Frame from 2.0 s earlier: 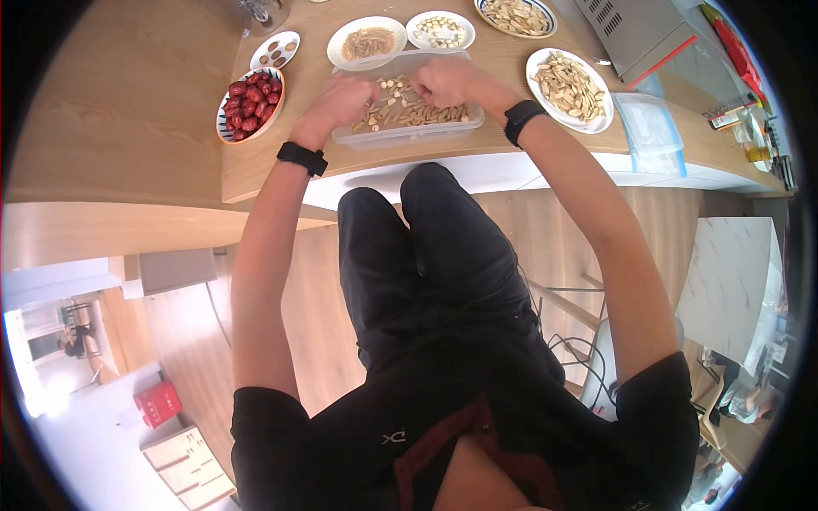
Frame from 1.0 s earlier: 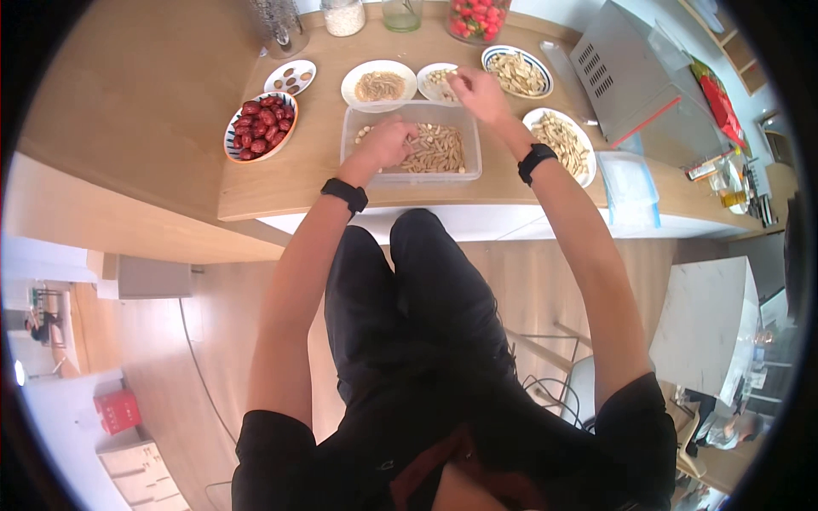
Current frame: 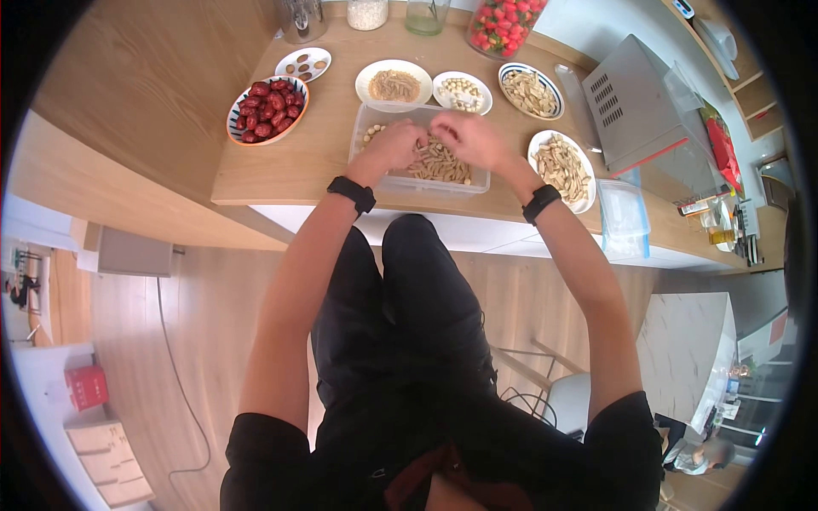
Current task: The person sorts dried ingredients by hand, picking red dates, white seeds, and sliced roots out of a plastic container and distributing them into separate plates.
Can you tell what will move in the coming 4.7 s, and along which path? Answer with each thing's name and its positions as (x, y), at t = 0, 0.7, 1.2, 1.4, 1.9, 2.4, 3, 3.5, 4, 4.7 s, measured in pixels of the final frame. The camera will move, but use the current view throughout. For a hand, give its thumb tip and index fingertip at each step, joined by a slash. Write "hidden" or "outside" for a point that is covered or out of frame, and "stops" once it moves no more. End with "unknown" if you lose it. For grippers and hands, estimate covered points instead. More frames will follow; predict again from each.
thin dried root piece: hidden hidden (430, 147) (432, 144) (422, 119) (408, 67) hidden hidden hidden hidden
thin dried root piece: hidden hidden hidden hidden hidden hidden hidden (430, 147) (431, 87) hidden
left hand: (417, 155)/(422, 143) (421, 153)/(421, 150) (427, 154)/(423, 148) (430, 149)/(427, 145) (419, 110)/(409, 115) (413, 77)/(411, 69) (396, 164)/(400, 158) (411, 144)/(418, 139) (402, 154)/(405, 151) (394, 160)/(396, 157)
right hand: (442, 135)/(433, 128) (444, 161)/(442, 156) (438, 152)/(439, 152) (439, 154)/(442, 152) (437, 169)/(441, 158) (441, 169)/(446, 160) (444, 160)/(445, 157) (441, 152)/(435, 146) (437, 89)/(432, 89) (446, 156)/(437, 143)

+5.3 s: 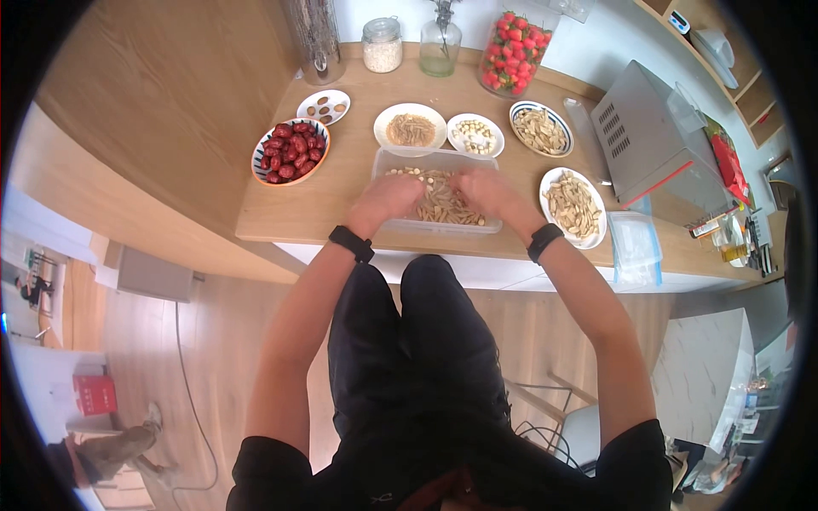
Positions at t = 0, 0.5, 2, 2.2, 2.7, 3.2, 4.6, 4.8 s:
left hand: (412, 199)/(410, 198) (427, 181)/(429, 175) (413, 203)/(410, 201) (409, 203)/(407, 200) (406, 203)/(404, 203) (409, 200)/(407, 202) (399, 205)/(401, 205) (400, 205)/(401, 206)
right hand: (464, 194)/(459, 189) (464, 194)/(461, 191) (484, 122)/(481, 119) (485, 122)/(482, 118) (451, 201)/(442, 182) (456, 195)/(451, 189) (446, 207)/(440, 203) (443, 199)/(437, 195)

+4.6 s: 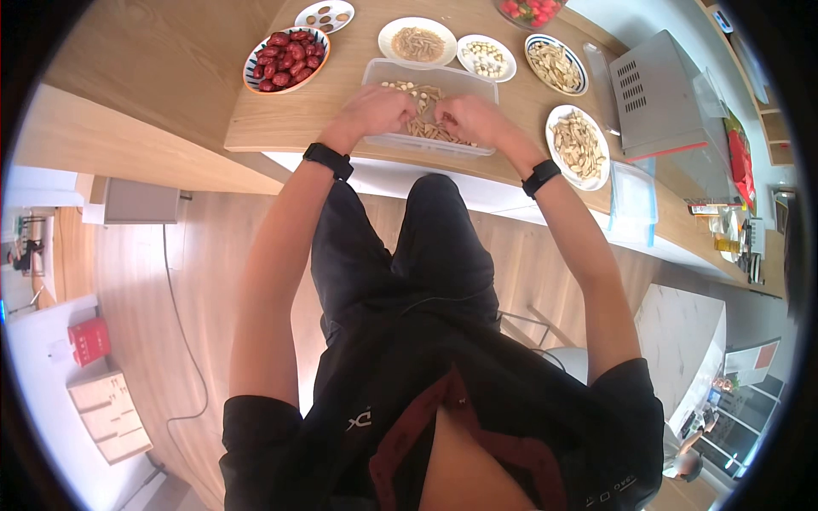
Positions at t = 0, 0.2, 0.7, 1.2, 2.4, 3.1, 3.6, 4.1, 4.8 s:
right hand: (449, 123)/(443, 119) (447, 115)/(441, 110) (448, 110)/(440, 104) (441, 102)/(443, 109) (454, 133)/(449, 120) (442, 111)/(438, 99) (444, 125)/(441, 120) (441, 115)/(442, 110) (444, 111)/(442, 100)

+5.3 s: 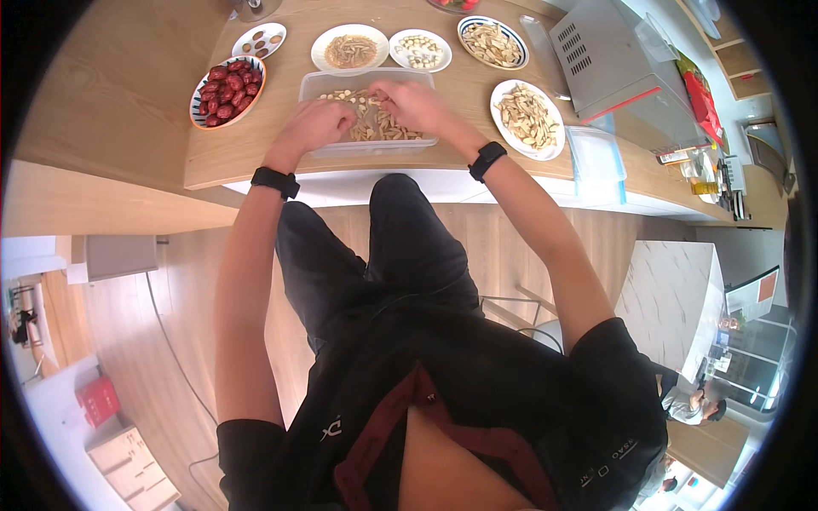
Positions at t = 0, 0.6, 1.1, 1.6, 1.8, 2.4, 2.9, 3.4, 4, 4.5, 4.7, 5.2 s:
long dried root slice: (372, 100) (486, 84) hidden hidden hidden hidden hidden hidden hidden hidden hidden hidden
left hand: (346, 123)/(344, 122) (344, 123)/(343, 124) (344, 123)/(340, 124) (343, 123)/(345, 124) (343, 124)/(341, 124) (335, 115)/(346, 98) (335, 128)/(350, 117) (336, 128)/(349, 115) (340, 113)/(352, 110) (349, 116)/(354, 112) (345, 114)/(350, 109) (340, 120)/(349, 116)
right hand: (383, 103)/(371, 90) (493, 90)/(491, 83) (454, 97)/(449, 88) (390, 125)/(382, 115) (382, 117)/(373, 111) (387, 118)/(371, 104) (395, 121)/(379, 105) (386, 121)/(368, 111) (385, 113)/(377, 106) (380, 108)/(380, 102) (387, 110)/(378, 97) (387, 121)/(375, 116)

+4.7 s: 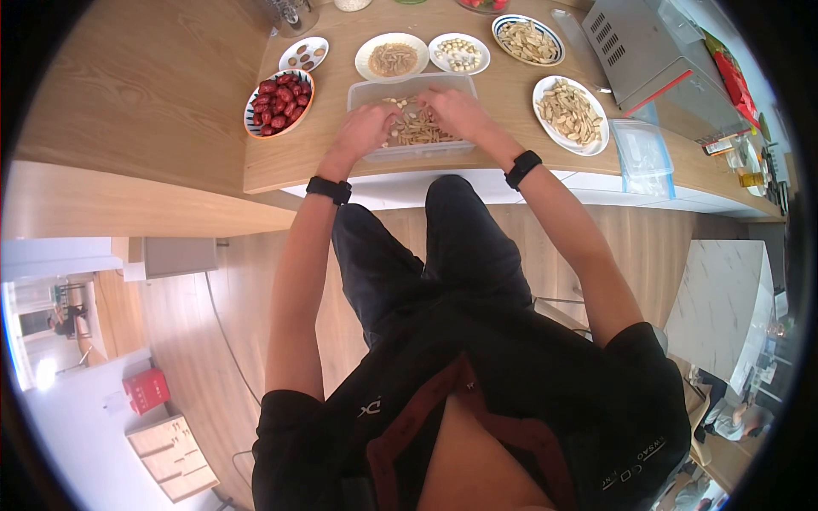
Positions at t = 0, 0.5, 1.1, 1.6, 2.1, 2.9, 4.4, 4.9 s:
pale dried root slice: hidden hidden (428, 76) (435, 76) (474, 36) hidden hidden hidden
left hand: (392, 119)/(397, 114) (388, 125)/(396, 121) (383, 132)/(397, 125) (386, 132)/(393, 128) (386, 134)/(391, 131) stops
right hand: (432, 113)/(422, 102) (434, 124)/(422, 119) (426, 83)/(424, 77) (433, 81)/(444, 80) (463, 32)/(472, 40) (431, 108)/(415, 103) (429, 112)/(424, 110) (417, 95)/(411, 96)

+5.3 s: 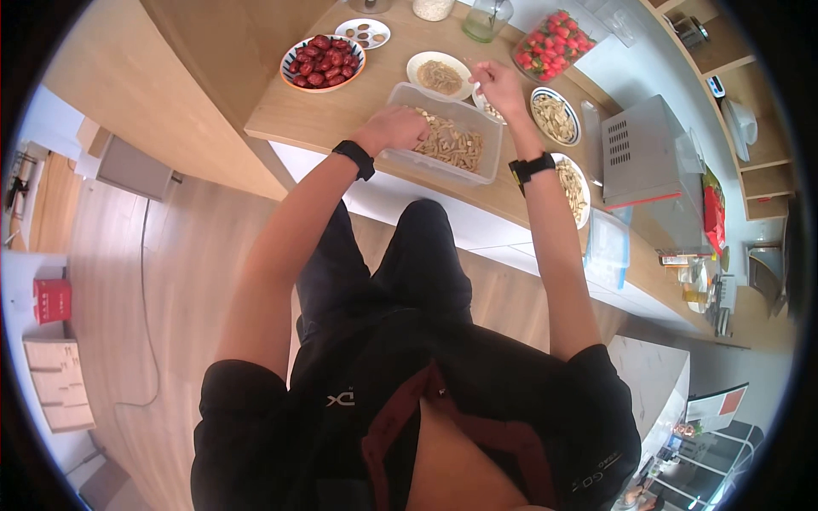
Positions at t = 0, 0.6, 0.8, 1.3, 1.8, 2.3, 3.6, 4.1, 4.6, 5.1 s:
thin dried root piece: hidden hidden hidden hidden (455, 130) (457, 83) hidden hidden hidden hidden
left hand: (413, 138)/(413, 141) (416, 139)/(416, 140) (412, 140)/(429, 134) (409, 140)/(424, 141) (411, 140)/(415, 139) (412, 138)/(420, 136) (436, 61)/(435, 55) (421, 136)/(428, 130) (421, 140)/(422, 143) (423, 136)/(434, 125)
right hand: (478, 69)/(472, 71) (457, 144)/(459, 142) (457, 143)/(458, 140) (458, 146)/(460, 139) (456, 135)/(459, 133) (459, 79)/(456, 81) (467, 119)/(465, 114) (455, 151)/(455, 145) (459, 134)/(450, 130) (453, 137)/(451, 126)

